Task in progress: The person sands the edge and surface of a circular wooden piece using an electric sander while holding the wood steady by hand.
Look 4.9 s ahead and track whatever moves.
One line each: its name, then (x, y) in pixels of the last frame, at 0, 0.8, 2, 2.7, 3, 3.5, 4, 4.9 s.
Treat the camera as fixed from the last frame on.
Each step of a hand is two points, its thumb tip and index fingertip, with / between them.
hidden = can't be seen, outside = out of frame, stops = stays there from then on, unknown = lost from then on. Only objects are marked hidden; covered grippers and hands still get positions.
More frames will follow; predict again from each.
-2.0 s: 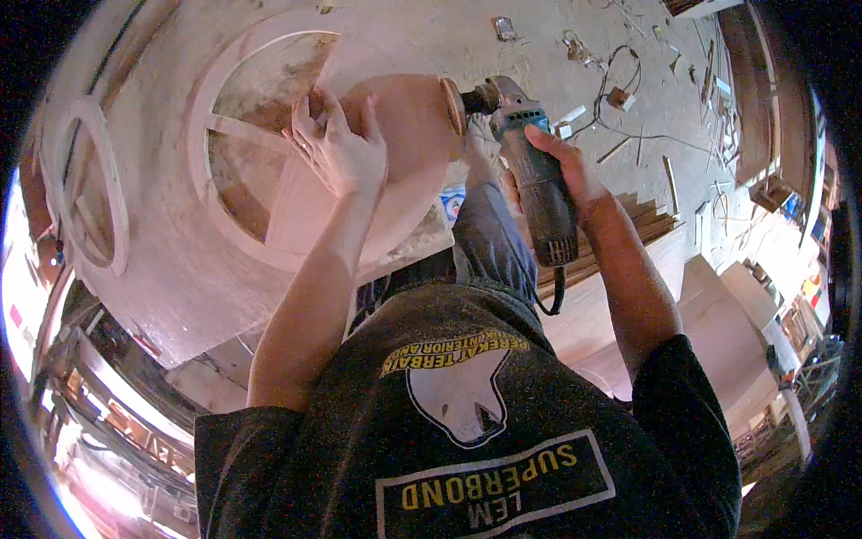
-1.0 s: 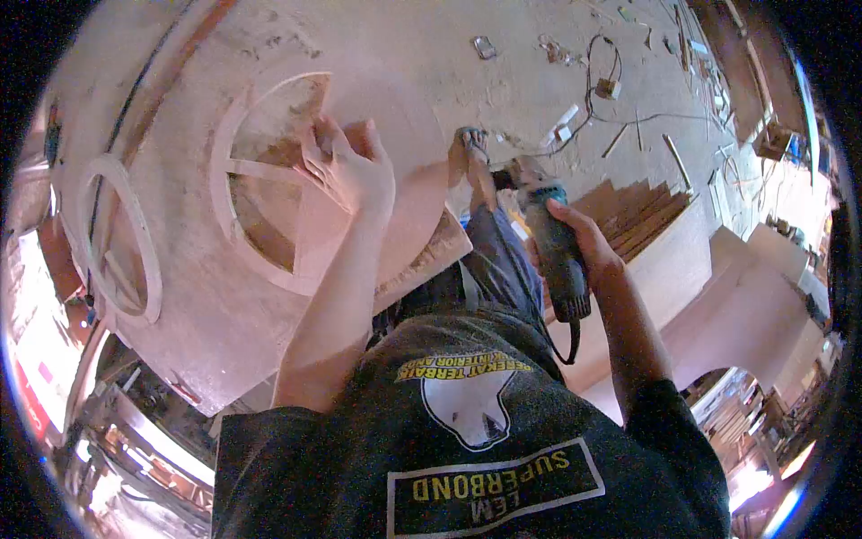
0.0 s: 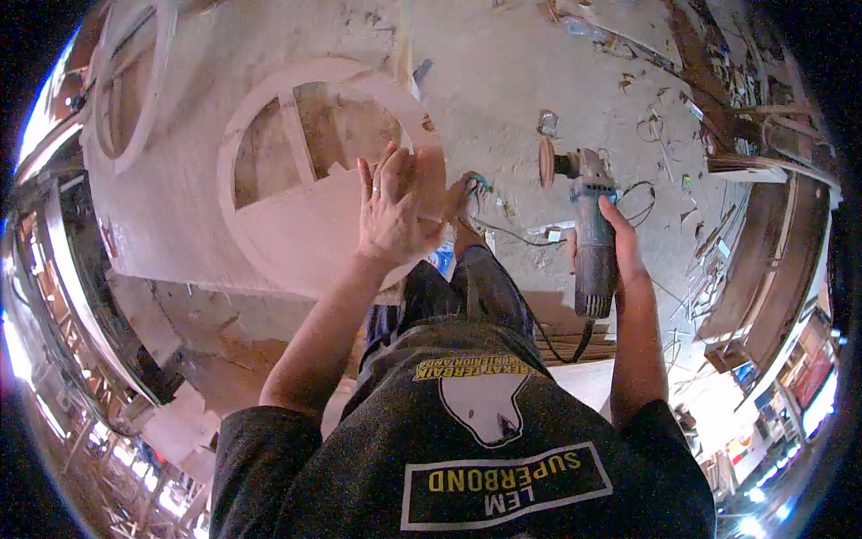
teal and black electric sander: (593, 224) (512, 132) (498, 109) (515, 131) (528, 139) (510, 109) (527, 124) (517, 113)
round wooden panel with two cutouts: (330, 181) (319, 186) (309, 181) (331, 156) (337, 149) (330, 160) (340, 150) (343, 132)
left hand: (442, 224)/(421, 157) (380, 195)/(350, 166) (370, 190)/(343, 160) (385, 168)/(361, 139) (390, 162)/(367, 133) (388, 171)/(363, 140) (396, 161)/(374, 130) (395, 144)/(372, 115)
right hand: (606, 195)/(579, 225) (498, 90)/(488, 130) (479, 68)/(474, 111) (504, 97)/(495, 133) (518, 106)/(508, 141) (494, 74)/(488, 109) (514, 93)/(505, 127) (508, 79)/(495, 111)

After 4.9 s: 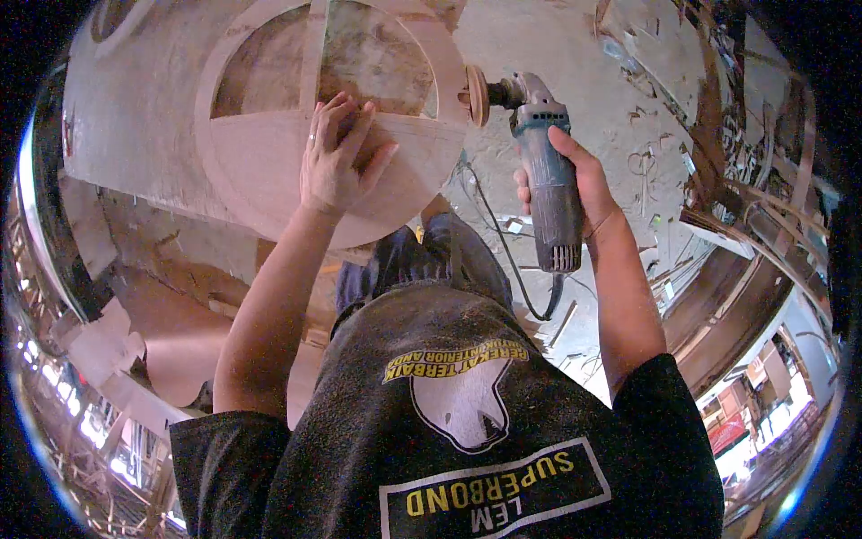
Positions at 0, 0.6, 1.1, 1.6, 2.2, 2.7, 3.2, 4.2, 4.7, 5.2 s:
teal and black electric sander: (547, 166) (541, 180) (575, 138) (571, 102) (569, 118) (563, 143) (580, 146) (579, 140) (545, 186) (581, 142)
round wooden panel with two cutouts: (330, 115) (365, 71) (369, 67) (354, 66) (373, 42) (402, 41) (421, 42) (416, 45) (412, 50) (417, 45)
left hand: (389, 146)/(373, 105) (414, 106)/(403, 64) (420, 106)/(411, 64) (411, 102)/(402, 57) (427, 77)/(417, 36) (451, 74)/(440, 37) (462, 76)/(457, 41) stops
right hand: (556, 127)/(521, 150) (557, 149)/(520, 169) (587, 104)/(551, 127) (572, 70)/(544, 98) (579, 87)/(547, 114) (575, 114)/(542, 131) (597, 120)/(558, 131) (591, 111)/(558, 129) (563, 161)/(527, 176) (596, 117)/(560, 131)

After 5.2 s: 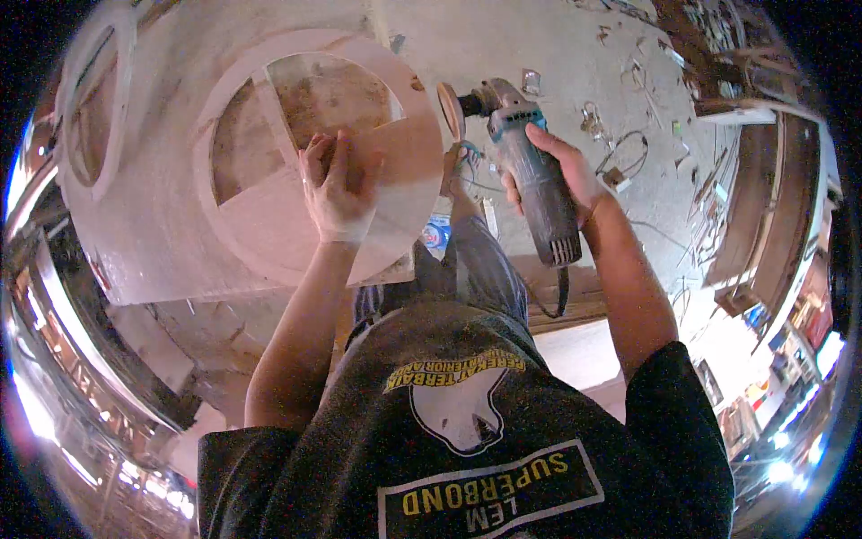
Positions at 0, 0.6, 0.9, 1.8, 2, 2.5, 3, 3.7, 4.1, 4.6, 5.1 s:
teal and black electric sander: (529, 164) (524, 162) (518, 203) (485, 289) (509, 299) (593, 268) (561, 188) (518, 134) (519, 174) (516, 233) (530, 203)
round wooden panel with two cutouts: (315, 158) (315, 158) (315, 160) (319, 173) (315, 173) (308, 176) stops
left hand: (377, 160)/(345, 133) (378, 162)/(346, 133) (375, 162)/(347, 133) (386, 157)/(350, 128) (405, 167)/(358, 128) (444, 193)/(407, 140) (400, 212)/(361, 164) (379, 182)/(349, 151) stops
right hand: (531, 126)/(503, 160) (519, 123)/(498, 159) (521, 165)/(497, 195) (500, 258)/(469, 274) (524, 272)/(498, 285) (616, 251)/(579, 258) (571, 149)/(540, 182) (507, 91)/(490, 130) (516, 132)/(491, 167) (519, 200)/(488, 219) (540, 163)/(506, 193)

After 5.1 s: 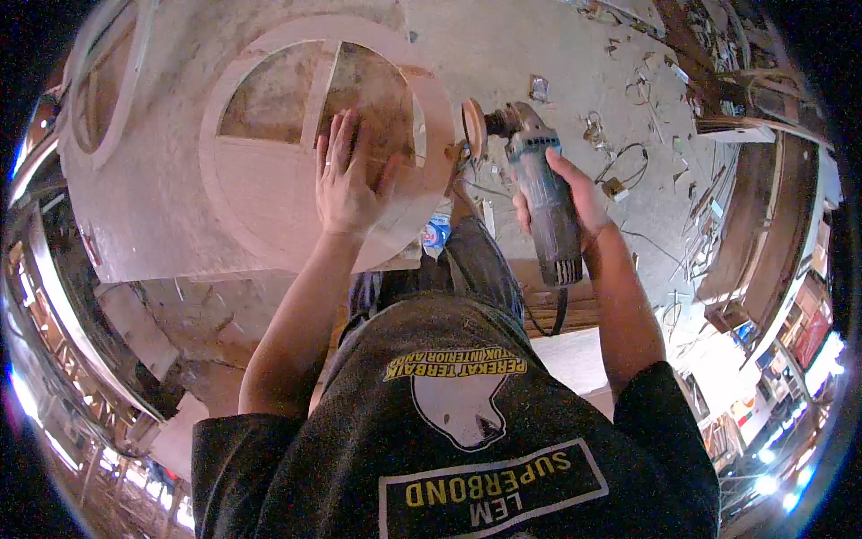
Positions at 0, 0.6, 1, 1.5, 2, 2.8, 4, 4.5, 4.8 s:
teal and black electric sander: (541, 186) (534, 164) (522, 215) (532, 216) (538, 168) (510, 240) (547, 118) (534, 97) (537, 111)
right hand: (553, 147)/(517, 177) (535, 123)/(509, 155) (531, 182)/(500, 205) (545, 183)/(506, 206) (536, 129)/(510, 160) (522, 208)/(489, 225) (541, 78)/(525, 120) (521, 59)/(511, 97) (525, 71)/(514, 110)

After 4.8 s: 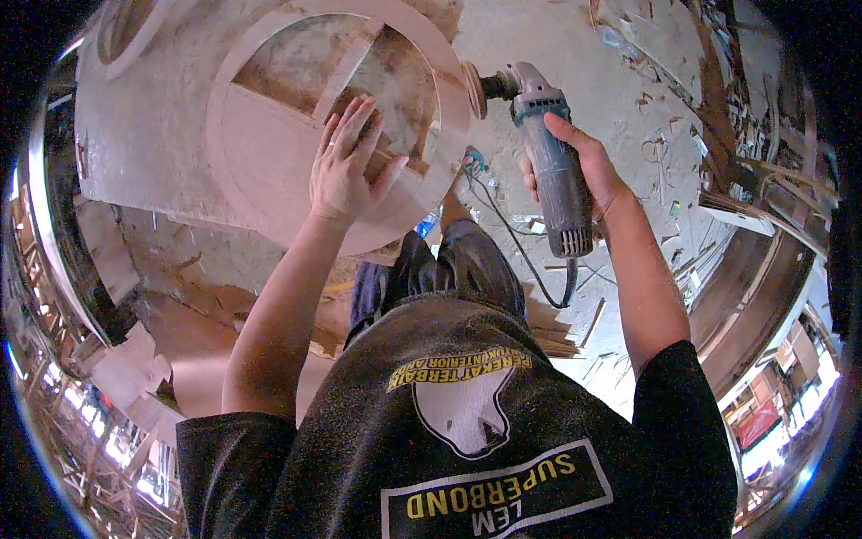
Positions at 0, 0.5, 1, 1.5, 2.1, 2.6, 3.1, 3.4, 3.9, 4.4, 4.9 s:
teal and black electric sander: (551, 152) (549, 192) (545, 178) (508, 243) (466, 294) (547, 310) (595, 253) (579, 218) (559, 165) (545, 212) (515, 267)
round wooden panel with two cutouts: (335, 131) (334, 128) (335, 128) (337, 129) (336, 136) (332, 134) (351, 144) (348, 145) (344, 138) (341, 140) (345, 145)
left hand: (400, 158)/(383, 118) (398, 159)/(380, 118) (401, 160)/(383, 118) (399, 161)/(385, 120) (402, 158)/(383, 118) (462, 167)/(431, 114) (448, 222)/(444, 172) (406, 208)/(360, 156) (389, 205)/(357, 154) stops
right hand: (552, 113)/(529, 144) (557, 156)/(527, 184) (551, 141)/(520, 166) (524, 211)/(489, 223) (483, 272)/(448, 280) (572, 297)/(537, 301) (616, 231)/(579, 249) (591, 186)/(560, 209) (564, 126)/(535, 157) (553, 179)/(523, 203) (530, 242)/(496, 258)

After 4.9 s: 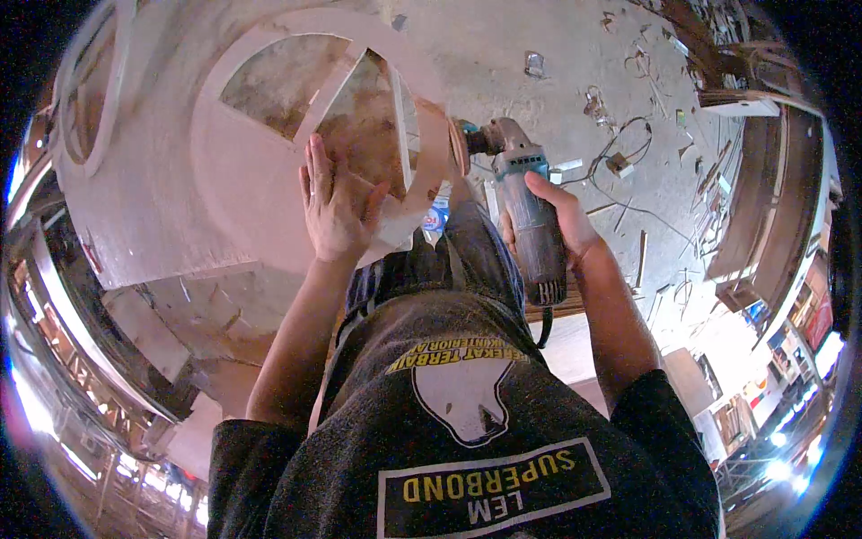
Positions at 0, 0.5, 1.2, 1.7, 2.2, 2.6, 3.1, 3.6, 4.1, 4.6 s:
teal and black electric sander: (529, 205) (529, 86) (536, 147) (521, 208) (544, 237) (558, 157) (507, 52) (505, 109) (488, 182) (510, 230)
round wooden panel with two cutouts: (318, 144) (314, 137) (313, 142) (316, 150) (311, 145) (288, 107) (287, 98) (286, 100) (288, 107) (288, 107)
left hand: (382, 187)/(339, 150) (378, 187)/(335, 147) (383, 187)/(339, 149) (382, 187)/(341, 148) (377, 252)/(379, 181) (408, 148)/(360, 76) (352, 157)/(320, 101) (353, 157)/(329, 104) (351, 157)/(328, 104) (341, 191)/(339, 90)
right hand: (534, 172)/(507, 203) (520, 46)/(509, 89) (531, 110)/(509, 142) (528, 173)/(497, 195) (556, 209)/(522, 221) (566, 117)/(531, 147) (492, 6)/(479, 51) (500, 64)/(481, 104) (495, 139)/(465, 170) (521, 196)/(493, 222)

